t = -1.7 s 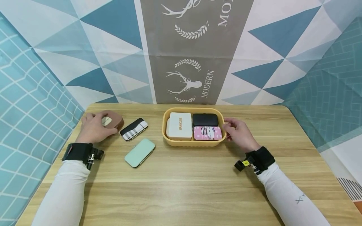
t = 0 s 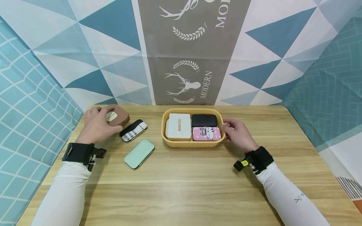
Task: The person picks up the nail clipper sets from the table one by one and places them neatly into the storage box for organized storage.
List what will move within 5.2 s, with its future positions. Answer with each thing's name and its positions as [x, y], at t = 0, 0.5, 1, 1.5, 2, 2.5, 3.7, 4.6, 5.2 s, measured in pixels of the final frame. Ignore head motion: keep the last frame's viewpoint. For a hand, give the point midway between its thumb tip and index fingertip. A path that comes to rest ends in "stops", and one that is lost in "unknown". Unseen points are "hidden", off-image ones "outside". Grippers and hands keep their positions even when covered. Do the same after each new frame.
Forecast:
brown square manicure case: [115, 117] [120, 114] [127, 113] [135, 111] [147, 110] [161, 108] [188, 111] [202, 116] [207, 119]
left hand: [113, 117] [118, 115] [124, 114] [134, 112] [146, 111] [160, 110] [188, 114] [202, 121] [207, 123]

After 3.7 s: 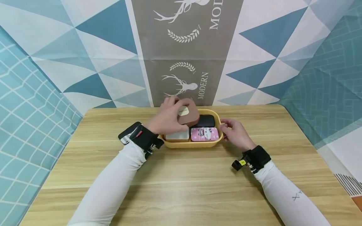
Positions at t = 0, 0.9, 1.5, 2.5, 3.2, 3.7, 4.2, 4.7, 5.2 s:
brown square manicure case: [185, 112] [200, 117] [204, 119] [206, 125] stops
left hand: [186, 115] [200, 121] [205, 123] [207, 128] [207, 128] [207, 128] [198, 120] [177, 112] [162, 111]

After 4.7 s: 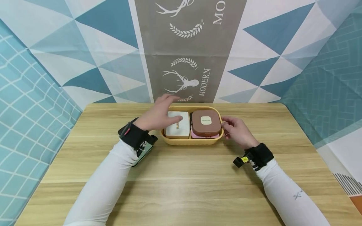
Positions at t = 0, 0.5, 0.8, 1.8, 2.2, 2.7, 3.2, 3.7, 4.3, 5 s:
left hand: [177, 108] [163, 107] [154, 108] [136, 116] [134, 121] [132, 125] [130, 127] stops

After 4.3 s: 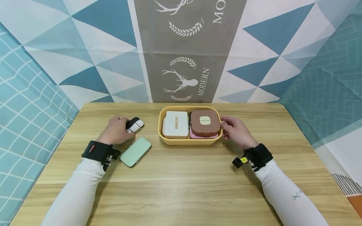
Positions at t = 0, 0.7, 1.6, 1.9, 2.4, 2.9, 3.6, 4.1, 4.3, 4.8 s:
black and white plaid manicure case: [131, 127] [131, 127] [130, 125] [131, 123] [131, 121] [132, 118] [136, 113] [141, 110] [143, 110] [148, 109]
left hand: [127, 128] [127, 128] [127, 126] [127, 124] [127, 123] [127, 119] [131, 114] [136, 111] [138, 111] [143, 109]

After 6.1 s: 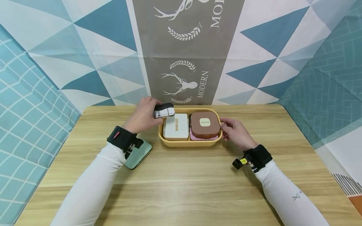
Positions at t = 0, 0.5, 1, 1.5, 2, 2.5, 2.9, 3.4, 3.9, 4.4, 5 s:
black and white plaid manicure case: [161, 111] [166, 111] [171, 112] [174, 113] [176, 115] stops
left hand: [157, 112] [163, 113] [169, 113] [172, 115] [173, 116] [174, 117] [174, 117] [174, 117] [174, 115] [172, 114] [164, 112]

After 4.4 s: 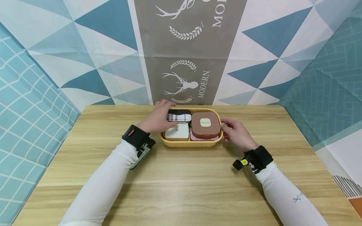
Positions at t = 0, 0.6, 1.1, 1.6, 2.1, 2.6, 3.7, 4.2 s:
left hand: [173, 114] [164, 112] [157, 113] [148, 117] [144, 123] [143, 129] [141, 144] [140, 148]

